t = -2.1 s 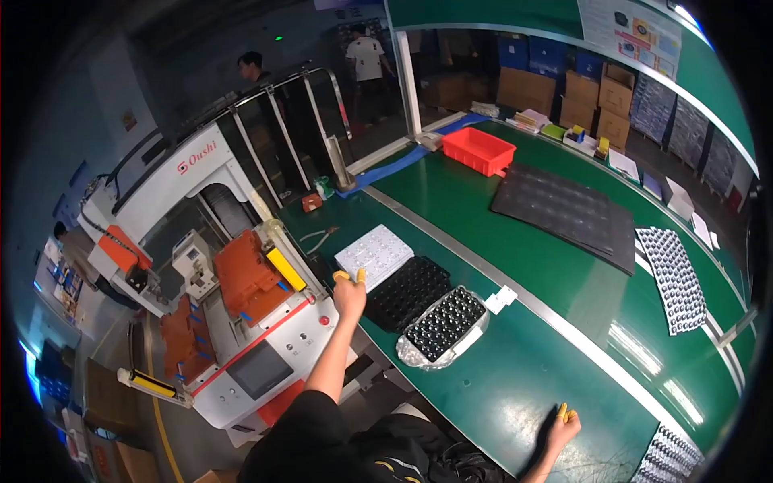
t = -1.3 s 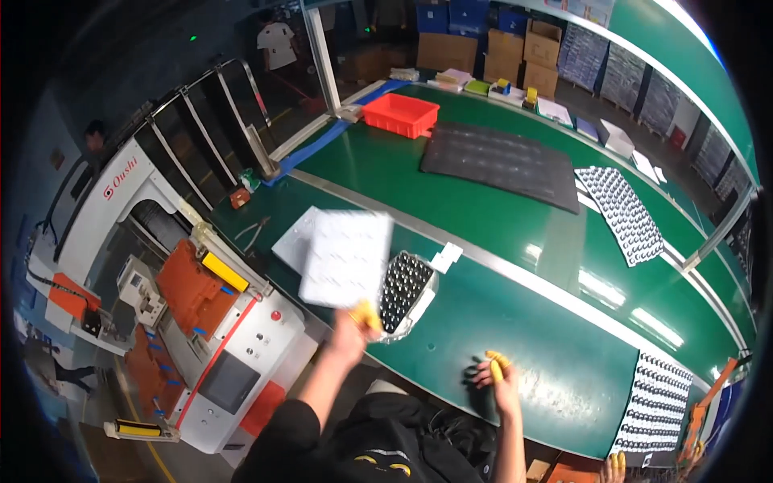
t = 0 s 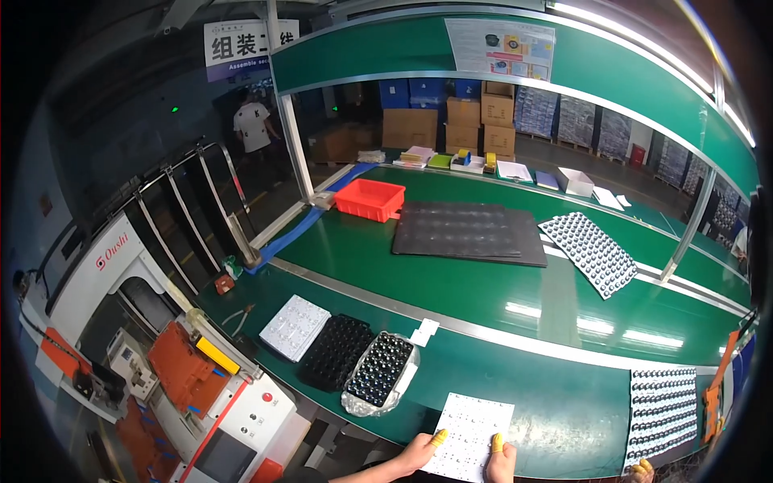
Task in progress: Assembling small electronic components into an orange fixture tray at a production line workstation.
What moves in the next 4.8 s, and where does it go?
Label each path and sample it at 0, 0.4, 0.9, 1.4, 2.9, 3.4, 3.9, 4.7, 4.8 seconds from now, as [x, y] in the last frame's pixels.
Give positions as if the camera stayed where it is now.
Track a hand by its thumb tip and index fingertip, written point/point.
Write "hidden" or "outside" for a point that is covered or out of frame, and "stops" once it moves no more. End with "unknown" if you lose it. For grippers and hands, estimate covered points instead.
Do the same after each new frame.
white circuit board panel: [470, 437] [472, 429] [460, 433] [456, 437] [460, 413] hidden hidden hidden hidden
white circuit board strip: hidden hidden hidden hidden hidden [451, 407] [434, 409] [457, 454] [455, 460]
left hand: [445, 432]/[432, 452] [441, 425]/[449, 441] [434, 428]/[458, 432] [441, 447]/[449, 445] [446, 423]/[449, 420] [450, 419]/[446, 414] [438, 422]/[435, 418] [424, 463]/[433, 463] [422, 468]/[429, 467]
right hand: [494, 435]/[486, 440] [498, 432]/[491, 429] [476, 440]/[472, 439] [470, 452]/[468, 443] [485, 426]/[492, 421] [485, 434]/[490, 438] [500, 440]/[506, 442] [493, 441]/[486, 445] [493, 445]/[483, 450]

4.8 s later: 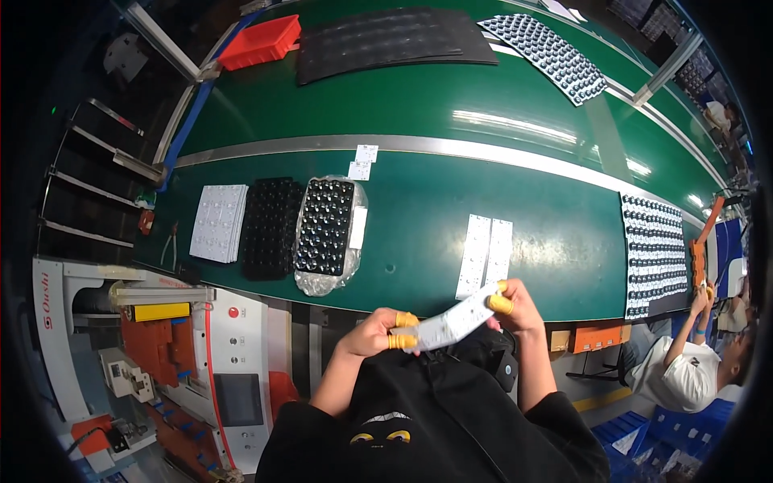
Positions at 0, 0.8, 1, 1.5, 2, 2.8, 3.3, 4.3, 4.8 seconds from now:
white circuit board strip: [451, 324] [448, 373] [427, 293] [403, 251] [406, 249] [399, 252] [406, 243] [410, 225] [399, 214]
left hand: [415, 345]/[423, 340] [402, 354]/[407, 353] [408, 322]/[411, 321] [396, 280]/[392, 263] [401, 274]/[399, 262] [415, 305]/[401, 279] unknown
right hand: [491, 298]/[479, 302] [472, 350]/[475, 344] [455, 276]/[461, 275] [424, 221]/[431, 218] [420, 219]/[422, 207] [412, 236]/[411, 217] [421, 213]/[413, 203] [433, 216]/[422, 201] [416, 198]/[410, 188]

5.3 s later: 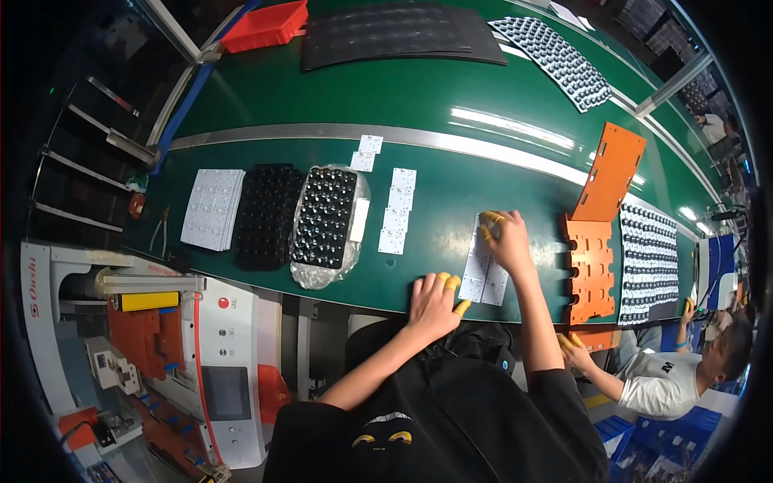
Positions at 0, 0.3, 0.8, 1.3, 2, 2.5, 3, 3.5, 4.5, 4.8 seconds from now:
white circuit board strip: [477, 257] [471, 261] [472, 330] [449, 334] [443, 234] [438, 229] [435, 237] [433, 234] [444, 261] [435, 259]
left hand: [462, 299]/[453, 279] [455, 301]/[449, 279] [427, 328]/[434, 321] [406, 300]/[410, 293] [429, 265]/[432, 273] [431, 255]/[439, 262] [431, 250]/[438, 261] [429, 258]/[435, 265] [437, 277]/[437, 286] [426, 273]/[417, 279]
right hand: [488, 227]/[489, 215] [482, 232]/[481, 231] [501, 274]/[489, 277] [474, 330]/[474, 329] [455, 207]/[461, 199] [446, 181]/[451, 164] [441, 221]/[443, 207] [443, 220]/[448, 207] [445, 251]/[451, 250] [442, 252]/[448, 235]

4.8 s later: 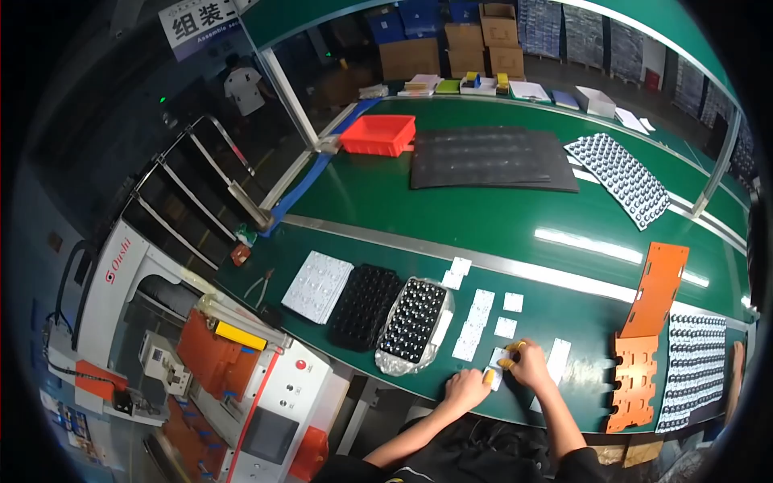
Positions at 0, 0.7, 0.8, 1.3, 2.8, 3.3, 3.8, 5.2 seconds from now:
white circuit board strip: [496, 367] [502, 335] [502, 336] [500, 331] stops
white circuit board strip: [552, 372] [552, 372] [552, 372] [552, 372] [532, 405] [511, 370] [522, 374] [526, 344]
left hand: [487, 379]/[477, 384] [495, 406]/[494, 379] [495, 404]/[495, 376] [501, 391]/[499, 363] [490, 416]/[496, 412] [479, 385]/[479, 378] [490, 391]/[491, 386] [520, 377]/[517, 376]
right hand: [504, 363]/[511, 349] [502, 346]/[505, 332] [501, 344]/[506, 329] [503, 331]/[508, 317] [566, 389]/[558, 389] [533, 383]/[540, 382] [544, 375]/[550, 373] [533, 334]/[541, 322]

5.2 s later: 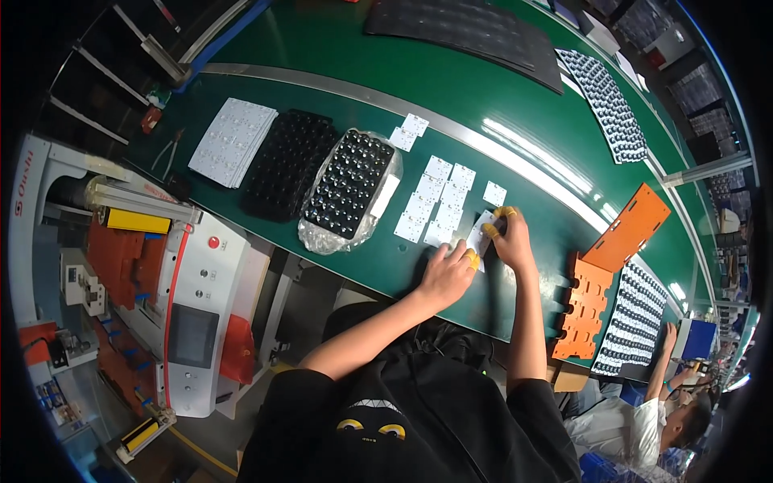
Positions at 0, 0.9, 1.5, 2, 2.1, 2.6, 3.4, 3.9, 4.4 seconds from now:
white circuit board strip: [481, 234] [476, 218] [478, 217] [480, 208] stops
small white circuit board: hidden [463, 247] [462, 242] [462, 242] [462, 242] [464, 242] [406, 306] [364, 309] [439, 312]
orange hinged fixture tray: [595, 274] [595, 274] [595, 274] [598, 279] [597, 275] [556, 240] [542, 241] stops
small black lens: hidden hidden hidden hidden hidden hidden hidden [368, 195] [442, 324]
left hand: [468, 271]/[465, 269] [474, 287]/[464, 262] [474, 283]/[472, 249] unknown
right hand: [487, 225]/[498, 213] [494, 205]/[497, 192] [496, 231]/[509, 215] [605, 318]/[613, 315] [602, 315]/[607, 313] [556, 291]/[567, 287] [370, 203]/[368, 185] [363, 204]/[368, 186] [437, 337]/[452, 325]

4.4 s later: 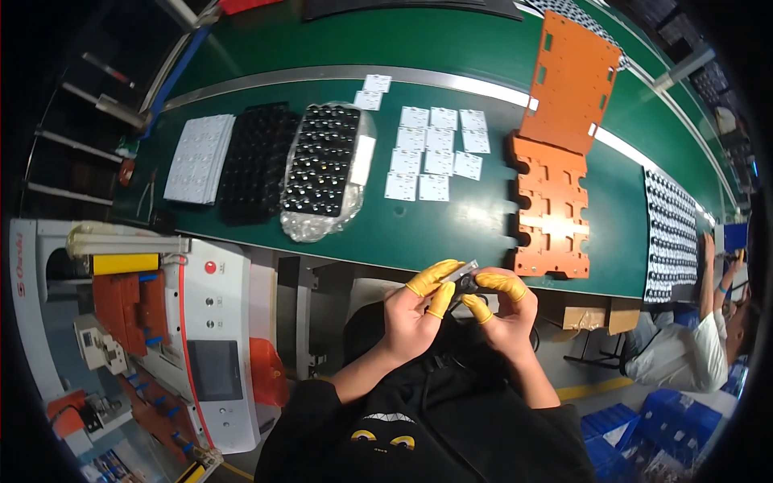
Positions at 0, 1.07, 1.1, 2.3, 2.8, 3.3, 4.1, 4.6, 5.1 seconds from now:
small white circuit board: [459, 270] [477, 286] [476, 287] [483, 292] [477, 277] [472, 274] [501, 274] [505, 255] [500, 291]
small black lens: [466, 284] [483, 295] [482, 296] [484, 300] [470, 285] [470, 290] [494, 279] hidden hidden
left hand: [445, 288]/[445, 259] [463, 302]/[466, 278] [463, 302]/[466, 279] [470, 307]/[471, 298] [460, 283]/[463, 250] [458, 289]/[464, 255] [481, 304]/[487, 278] [497, 267]/[501, 258] [492, 297]/[488, 285]
right hand: [465, 301]/[478, 282] [481, 304]/[494, 290] [481, 305]/[494, 291] [483, 314]/[491, 291] [492, 314]/[507, 284] [481, 305]/[493, 285] [494, 287]/[501, 282] [505, 274]/[511, 255] [513, 303]/[512, 294]

